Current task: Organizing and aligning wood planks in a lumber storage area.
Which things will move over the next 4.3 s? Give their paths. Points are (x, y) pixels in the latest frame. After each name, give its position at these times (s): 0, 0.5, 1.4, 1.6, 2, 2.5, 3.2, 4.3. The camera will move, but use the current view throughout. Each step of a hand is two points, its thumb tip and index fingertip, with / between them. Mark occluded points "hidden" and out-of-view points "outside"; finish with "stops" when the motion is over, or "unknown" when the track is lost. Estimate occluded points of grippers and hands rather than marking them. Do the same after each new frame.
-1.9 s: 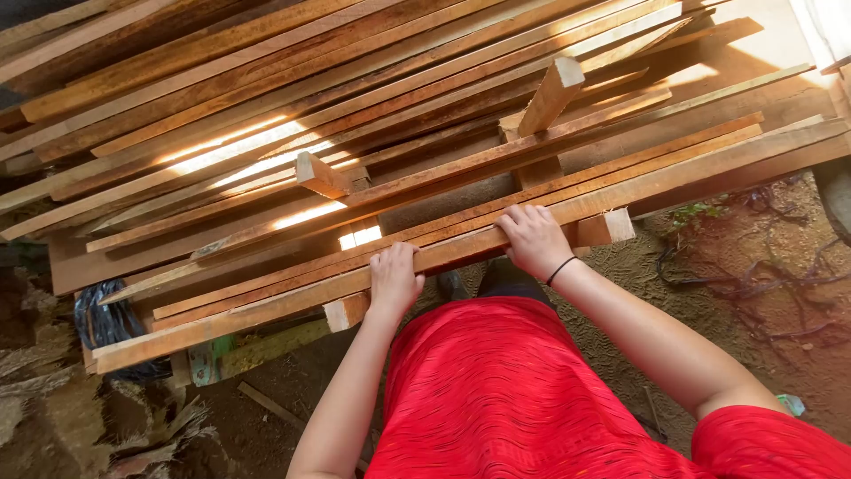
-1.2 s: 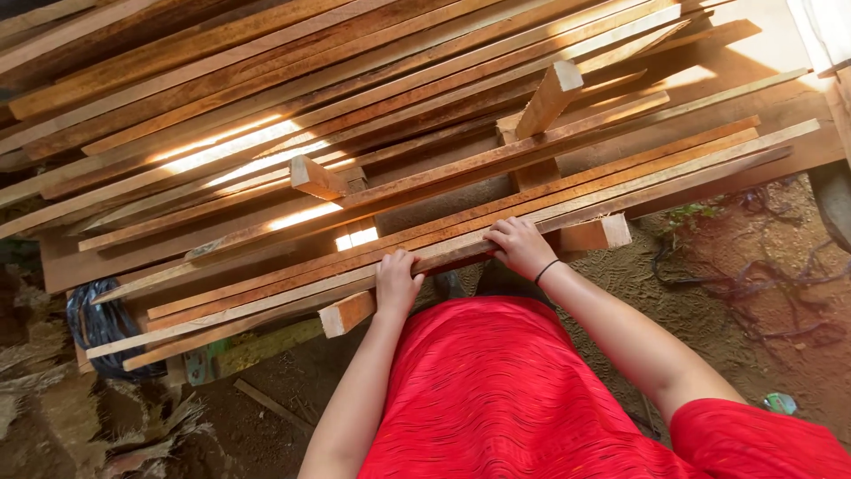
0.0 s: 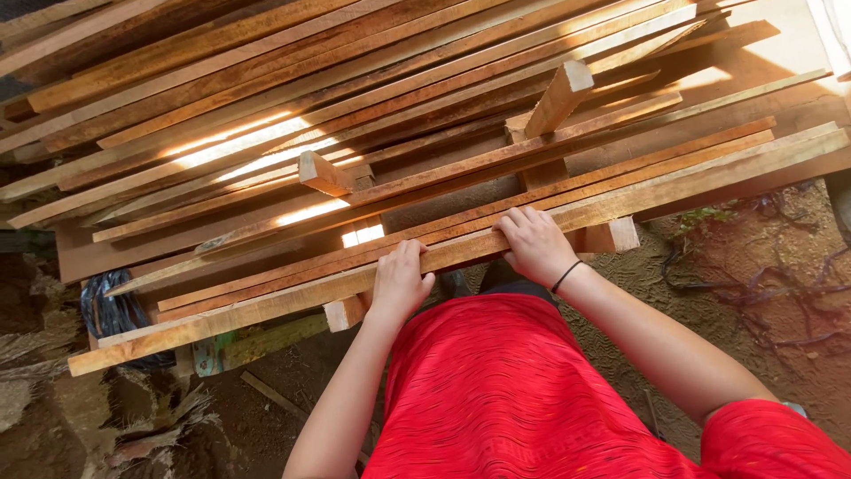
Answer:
long pale plank with pointed end: (467, 181) (467, 181) (467, 181) (467, 181) (464, 195) (463, 201) (460, 209) (463, 224)
left hand: (428, 276)/(425, 253) (426, 277)/(426, 260) (430, 231)/(420, 222) (419, 216)/(404, 201) (417, 223)/(402, 206) (413, 218)/(399, 220) (408, 217)/(403, 225) (419, 239)/(420, 235)
right hand: (510, 251)/(502, 226) (496, 256)/(494, 241) (474, 224)/(479, 207) (466, 202)/(473, 179) (468, 194)/(473, 181) (475, 200)/(482, 191) (473, 200)/(481, 200) (483, 221)/(480, 214)

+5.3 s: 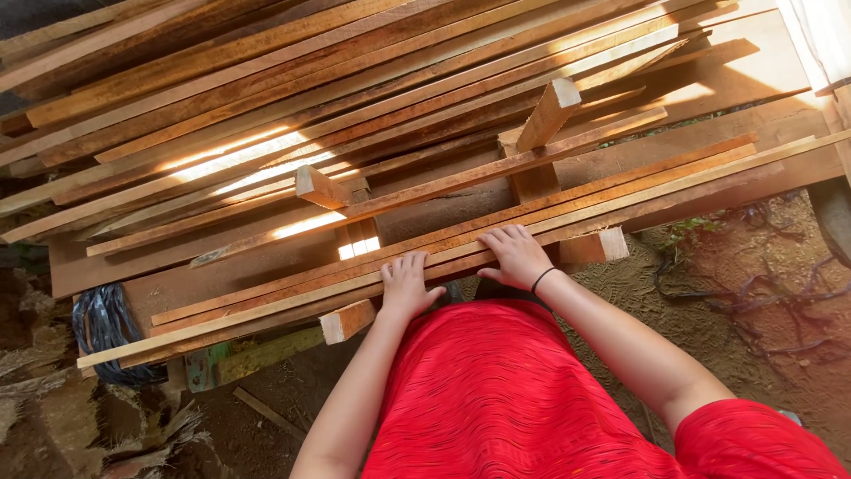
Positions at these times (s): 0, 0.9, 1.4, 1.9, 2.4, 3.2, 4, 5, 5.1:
medium brown plank with grey tip: (429, 189) (429, 189) (429, 189) (421, 220) (436, 224) (436, 231) (443, 233) (449, 239) (450, 240)
left hand: (441, 290)/(426, 253) (433, 289)/(422, 254) (416, 214)/(400, 189) (407, 235)/(404, 220) (406, 224)/(398, 233) (415, 245)/(402, 235) (416, 246)/(410, 237) (444, 276)/(418, 238) (434, 280)/(417, 241)
right hand: (482, 272)/(481, 238) (485, 273)/(479, 238) (466, 204)/(469, 169) (474, 214)/(474, 196) (466, 209)/(478, 206) (478, 230)/(483, 209) (481, 228)/(487, 211) (481, 274)/(484, 219) (491, 264)/(486, 220)

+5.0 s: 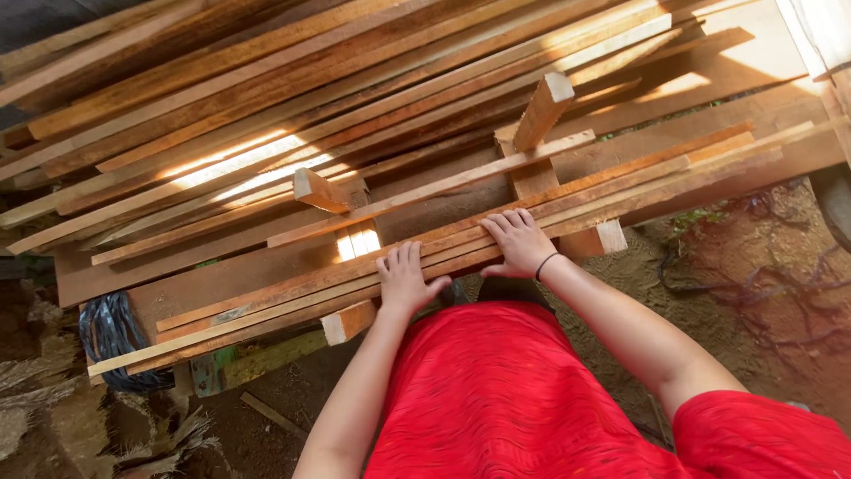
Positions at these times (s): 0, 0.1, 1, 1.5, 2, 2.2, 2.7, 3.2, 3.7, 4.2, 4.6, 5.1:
long brown plank with dark tapered tip: (455, 265) (455, 265) (455, 265) (455, 265) (455, 265) (455, 265) (455, 265) (455, 265) (455, 265) (455, 265) (430, 258) (421, 260)
reddish-orange plank: (453, 229) (453, 229) (453, 229) (453, 229) (453, 229) (453, 229) (453, 229) (453, 229) (453, 229) (453, 229) (429, 226) (422, 229)
long pale plank with pointed end: (465, 249) (465, 249) (465, 249) (465, 249) (465, 249) (465, 249) (465, 249) (465, 249) (465, 249) (465, 249) (443, 244) (429, 252)
medium brown plank with grey tip: (448, 243) (450, 244) (446, 251) (446, 251) (446, 251) (446, 251) (446, 251) (446, 251) (446, 251) (446, 251) (435, 244) (427, 250)
short pale plank: (432, 188) (432, 188) (432, 204) (436, 215) (438, 221) (439, 224) (441, 226) (442, 239) (445, 238) (443, 238) (427, 236) (414, 242)
left hand: (446, 280)/(418, 243) (435, 284)/(417, 245) (411, 223)/(400, 208) (409, 237)/(397, 218) (408, 232)/(404, 229) (404, 230)/(403, 235) (405, 237)/(406, 229) (415, 259)/(412, 245) (433, 292)/(409, 241) (434, 289)/(410, 238) (423, 308)/(422, 302) (408, 303)/(418, 281)
right hand: (482, 277)/(484, 222) (492, 266)/(485, 223) (469, 195)/(471, 185) (474, 209)/(475, 196) (470, 211)/(481, 204) (473, 205)/(482, 200) (479, 217)/(486, 201) (480, 242)/(486, 217) (497, 269)/(489, 213) (453, 237)/(464, 192) (488, 261)/(493, 225) (474, 248)/(482, 230)

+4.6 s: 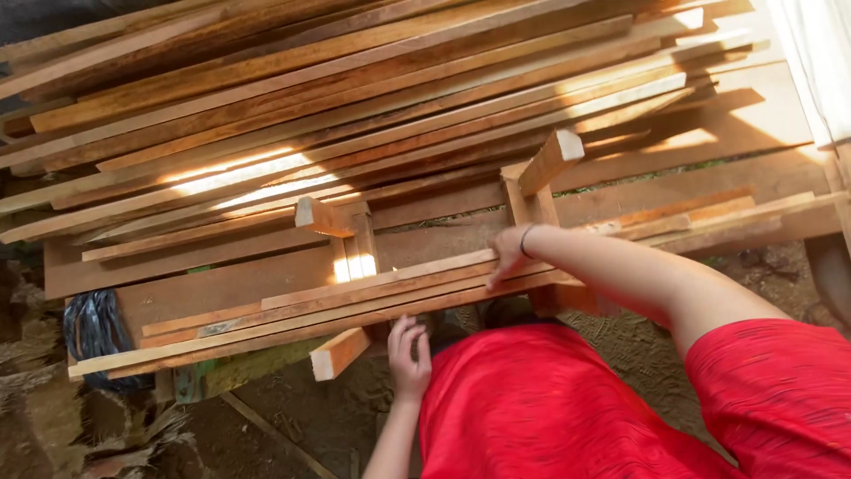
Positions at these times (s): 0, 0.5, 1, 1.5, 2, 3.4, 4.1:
long brown plank with dark tapered tip: (445, 301) (435, 300) (453, 277) (449, 252) (442, 255) (459, 332) (467, 322)
reddish-orange plank: (445, 266) (434, 262) (462, 238) (477, 208) (451, 216) (462, 248) (462, 248)
long pale plank with pointed end: (459, 286) (439, 286) (457, 263) (460, 237) (452, 240) (473, 255) (473, 255)
medium brown plank with grey tip: (445, 277) (432, 277) (454, 251) (465, 224) (448, 229) (457, 248) (457, 248)
short pale plank: (436, 266) (420, 268) (435, 244) (456, 212) (443, 218) (451, 235) (451, 235)
left hand: (424, 336)/(424, 331) (406, 325)/(417, 303) (412, 304)/(427, 284) (417, 256)/(437, 243) (410, 286)/(420, 284) (426, 341)/(420, 326) (434, 310)/(419, 317)
right hand: (493, 293)/(499, 254) (480, 279)/(487, 258) (485, 261)/(493, 240) (488, 262)/(461, 197) (483, 264)/(452, 205) (489, 328)/(490, 308) (480, 310)/(485, 297)

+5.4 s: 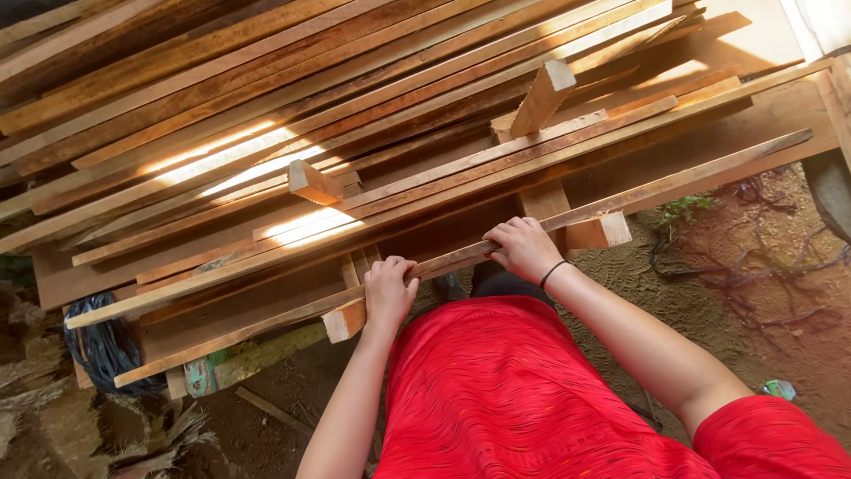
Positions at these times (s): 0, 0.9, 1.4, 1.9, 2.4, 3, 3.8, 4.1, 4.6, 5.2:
golden-orange plank: hidden (450, 215) (451, 211) (452, 226) (460, 227) (456, 232) (456, 243) (451, 240) (443, 242) (446, 224)
left hand: (415, 281)/(413, 268) (421, 251)/(398, 233) (415, 252)/(399, 237) (410, 251)/(400, 239) (407, 253)/(403, 241) (407, 243)/(399, 248) (405, 251)/(403, 254) (407, 252)/(401, 247) (402, 249)/(397, 239) (408, 245)/(392, 238)
right hand: (493, 258)/(492, 241) (471, 230)/(475, 201) (478, 212)/(481, 202) (484, 225)/(485, 206) (487, 228)/(487, 214) (463, 230)/(480, 220) (472, 227)/(480, 229) (474, 232)/(477, 222) (475, 227)/(476, 213) (469, 226)/(478, 207)

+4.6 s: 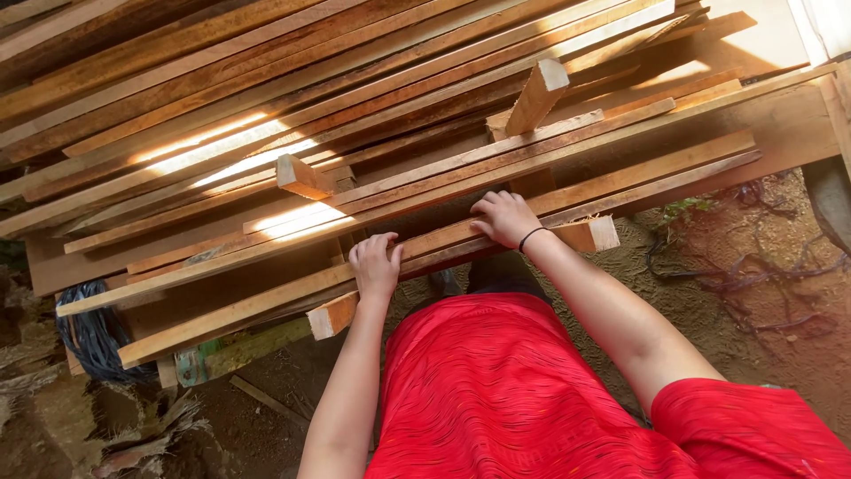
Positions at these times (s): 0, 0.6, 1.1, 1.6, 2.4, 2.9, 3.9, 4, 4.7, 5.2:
golden-orange plank: (441, 239) (444, 221) (449, 242) stops
long pale plank with pointed end: (447, 188) (447, 188) (447, 188) (447, 188) (450, 196) (454, 212) (459, 223) (451, 217) (452, 234) (455, 232)
left hand: (399, 245)/(395, 236) (406, 242)/(391, 234) (414, 273)/(398, 251) (414, 237)/(394, 224) (392, 234)/(381, 214) (397, 233)/(396, 231) (403, 244)/(394, 235) (399, 242)/(393, 231) (400, 240)/(395, 247) (399, 251)/(389, 240)
right hand: (473, 225)/(475, 211) (468, 223)/(477, 205) (487, 254)/(485, 226) (470, 214)/(472, 193) (479, 191)/(477, 178) (482, 207)/(485, 197) (477, 219)/(487, 203) (476, 218)/(482, 201) (473, 222)/(480, 218) (474, 225)/(479, 214)

